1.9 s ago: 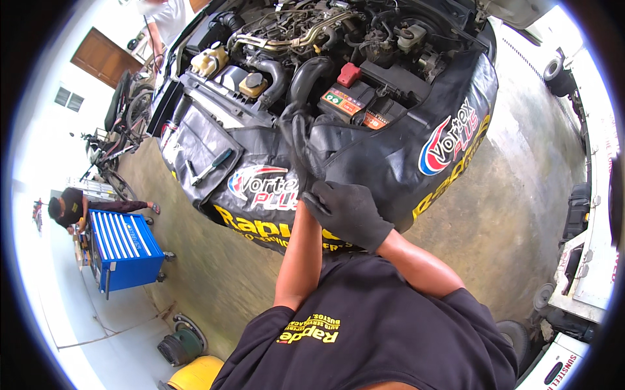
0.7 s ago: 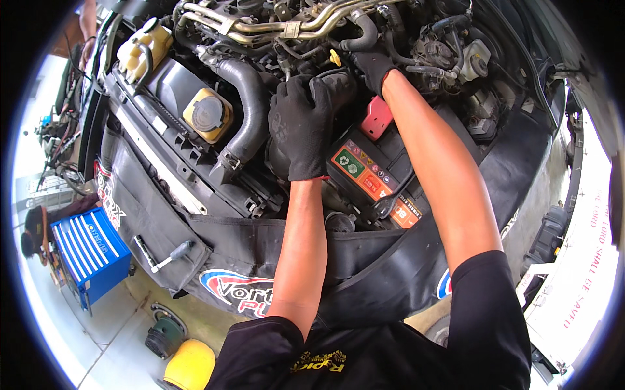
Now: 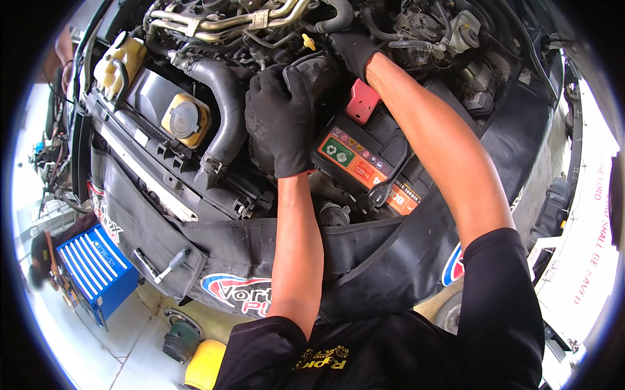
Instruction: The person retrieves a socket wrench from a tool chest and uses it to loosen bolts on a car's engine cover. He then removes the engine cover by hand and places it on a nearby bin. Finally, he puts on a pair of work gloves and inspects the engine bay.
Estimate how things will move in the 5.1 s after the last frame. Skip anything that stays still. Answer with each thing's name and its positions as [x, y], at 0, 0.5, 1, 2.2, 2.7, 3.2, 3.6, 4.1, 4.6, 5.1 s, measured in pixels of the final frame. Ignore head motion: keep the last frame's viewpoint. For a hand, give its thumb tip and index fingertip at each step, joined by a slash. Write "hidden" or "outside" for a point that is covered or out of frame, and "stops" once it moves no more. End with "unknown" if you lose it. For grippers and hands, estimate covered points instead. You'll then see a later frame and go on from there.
curved black air intake hose: [298, 85] [297, 84] [295, 83] [295, 89] [297, 87] [295, 88] [285, 89] [286, 89] [269, 95] [288, 83]
left hand: [293, 72]/[282, 73] [291, 72]/[281, 69] [289, 72]/[280, 69] [293, 70]/[285, 64] [291, 69]/[284, 65] [296, 69]/[291, 68] [314, 48]/[305, 52] [326, 41]/[313, 39] [301, 39]/[295, 30] [343, 48]/[337, 35]
right hand: [319, 24]/[318, 18] [317, 28]/[316, 25] [311, 39]/[308, 36] [305, 33]/[295, 44] [318, 39]/[309, 42] [324, 49]/[313, 49] [331, 48]/[317, 45] [321, 50]/[303, 46] [321, 30]/outside [316, 32]/[315, 1]

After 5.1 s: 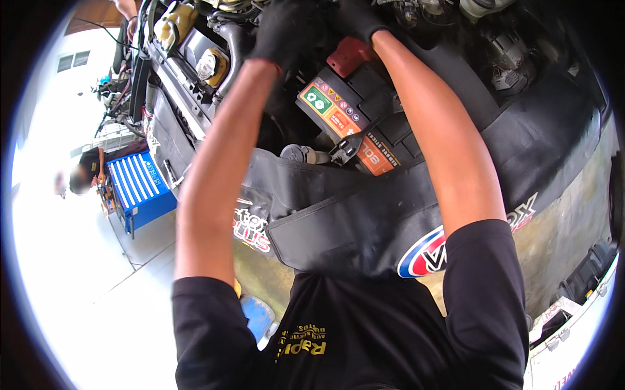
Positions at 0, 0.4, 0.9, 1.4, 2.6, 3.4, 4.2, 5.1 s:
curved black air intake hose: [288, 44] [292, 49] [299, 51] [297, 51] [297, 58] [290, 64] [292, 58] [293, 58]
left hand: [326, 12]/[324, 1] [288, 36]/[283, 28] [283, 38]/[280, 33] [273, 41]/[269, 34] [238, 51]/[246, 41] [282, 99]/[285, 103] [290, 87]/[292, 85] [292, 96]/[292, 96]
right hand: [321, 0]/outside outside [316, 8]/[316, 3] [325, 3]/[321, 13] [335, 15]/outside [263, 80]/[273, 62] stops

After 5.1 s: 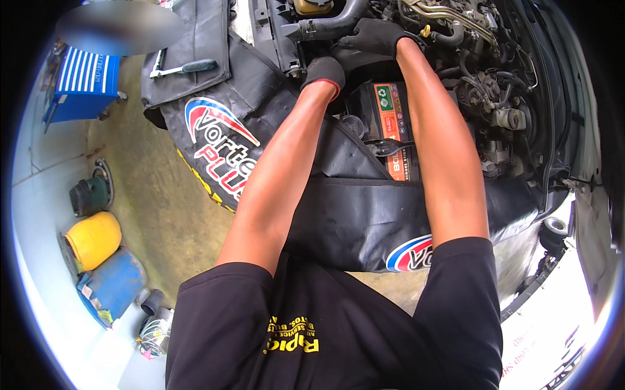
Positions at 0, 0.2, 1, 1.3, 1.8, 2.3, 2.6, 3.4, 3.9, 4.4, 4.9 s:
curved black air intake hose: [371, 51] [363, 49] [362, 49] [366, 52] [372, 52] [376, 42] [377, 44] [379, 42] [403, 43] [366, 33] [371, 38]
left hand: [335, 72]/[331, 72] [332, 54]/[329, 54] [335, 69]/[334, 72] [340, 74]/[337, 73] [344, 85]/[343, 80] [344, 78]/[338, 80] [331, 26]/[326, 22] [346, 54]/[341, 55] [355, 43]/[350, 47] [323, 44]/[318, 46] [320, 48]/[315, 45]
right hand: [341, 45]/[356, 40] [336, 48]/[355, 42] [342, 43]/[353, 40] [346, 43]/[358, 42] [350, 45]/[363, 43] [364, 43]/[374, 44] [322, 79]/[328, 71] [316, 82]/[316, 75] [342, 70]/[343, 69] [301, 67]/[303, 65] [314, 64]/[316, 66]

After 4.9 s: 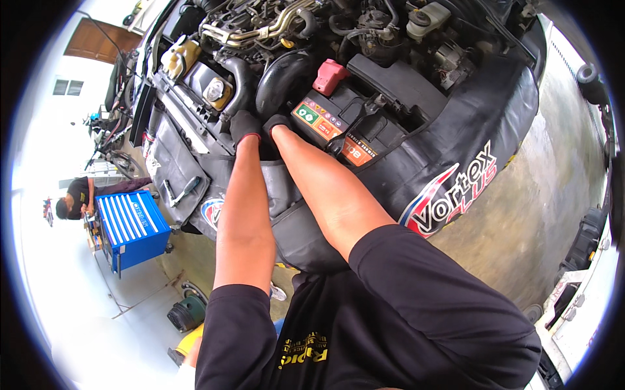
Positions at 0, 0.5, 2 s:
curved black air intake hose: [278, 74] [259, 80] [260, 84]
left hand: [252, 116]/[249, 116] [236, 123]/[232, 126] [235, 125]/[233, 128]
right hand: [263, 127]/[268, 126] [245, 137]/[249, 135] [248, 142]/[252, 138]

